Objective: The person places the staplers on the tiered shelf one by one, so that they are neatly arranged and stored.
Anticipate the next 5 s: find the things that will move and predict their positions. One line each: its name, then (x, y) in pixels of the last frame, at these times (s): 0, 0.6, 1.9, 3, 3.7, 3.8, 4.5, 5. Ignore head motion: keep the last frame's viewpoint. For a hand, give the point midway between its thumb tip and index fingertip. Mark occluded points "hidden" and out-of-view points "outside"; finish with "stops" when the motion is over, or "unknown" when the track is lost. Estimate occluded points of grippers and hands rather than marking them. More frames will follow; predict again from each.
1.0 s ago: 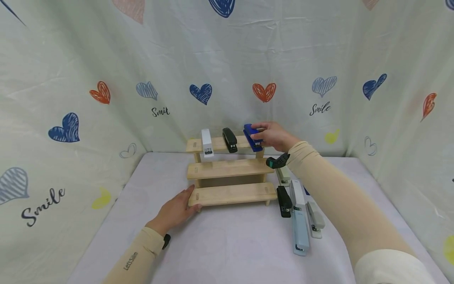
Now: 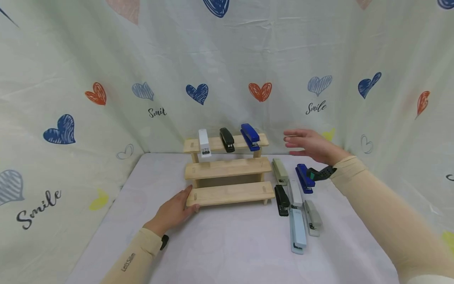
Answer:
right hand: (284, 138) (316, 184) (313, 210) (310, 210) stops

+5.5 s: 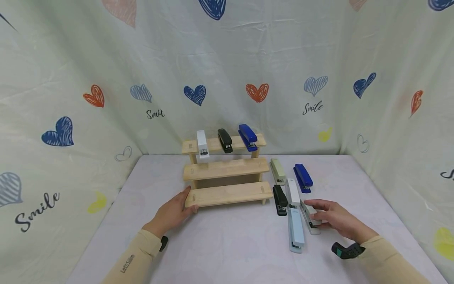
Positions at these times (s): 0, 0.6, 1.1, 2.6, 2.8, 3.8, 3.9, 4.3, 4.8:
gray stapler: (311, 216) (313, 214) (318, 203) (224, 174) (218, 176) (204, 175) stops
right hand: (307, 211) (311, 209) (318, 198) (219, 169) (213, 170) (198, 167) stops

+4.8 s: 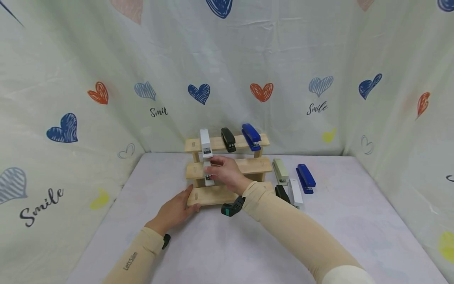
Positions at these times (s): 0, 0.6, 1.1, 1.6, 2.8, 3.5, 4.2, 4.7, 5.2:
light blue stapler: (304, 242) (304, 242) (304, 242) (304, 242) (303, 233) (302, 233) (305, 235) (307, 235) (308, 238)
right hand: (203, 165) (227, 169) (286, 189) (301, 214) (297, 219) stops

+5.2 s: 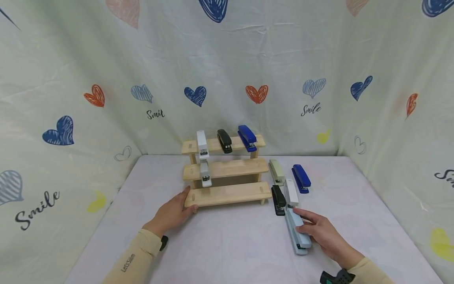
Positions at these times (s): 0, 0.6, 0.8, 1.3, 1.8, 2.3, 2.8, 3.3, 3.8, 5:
light blue stapler: (299, 230) (286, 227) (274, 212) (245, 178) (233, 172) (230, 171) stops
right hand: (294, 221) (281, 217) (270, 202) (240, 168) (226, 163) (223, 163) (221, 162) (221, 162) (222, 161) (253, 160)

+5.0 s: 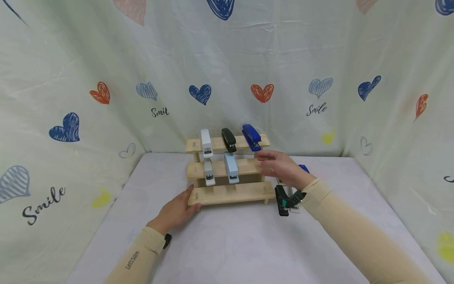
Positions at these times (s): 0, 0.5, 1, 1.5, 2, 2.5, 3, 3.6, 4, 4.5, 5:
right hand: (257, 159) (296, 179) (299, 191) (297, 192) (296, 191) (294, 193) (295, 193) (295, 193) (295, 193) (296, 194) (298, 191)

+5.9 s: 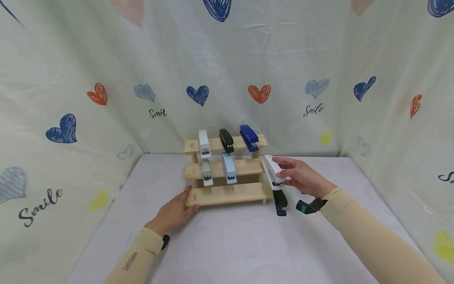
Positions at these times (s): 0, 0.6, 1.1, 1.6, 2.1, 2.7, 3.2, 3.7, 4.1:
white stapler: (272, 171) (262, 169) (257, 169) (255, 167) stops
right hand: (274, 168) (259, 164) (255, 164) (253, 161) (252, 160) (253, 160) (253, 159) (254, 159) (258, 159)

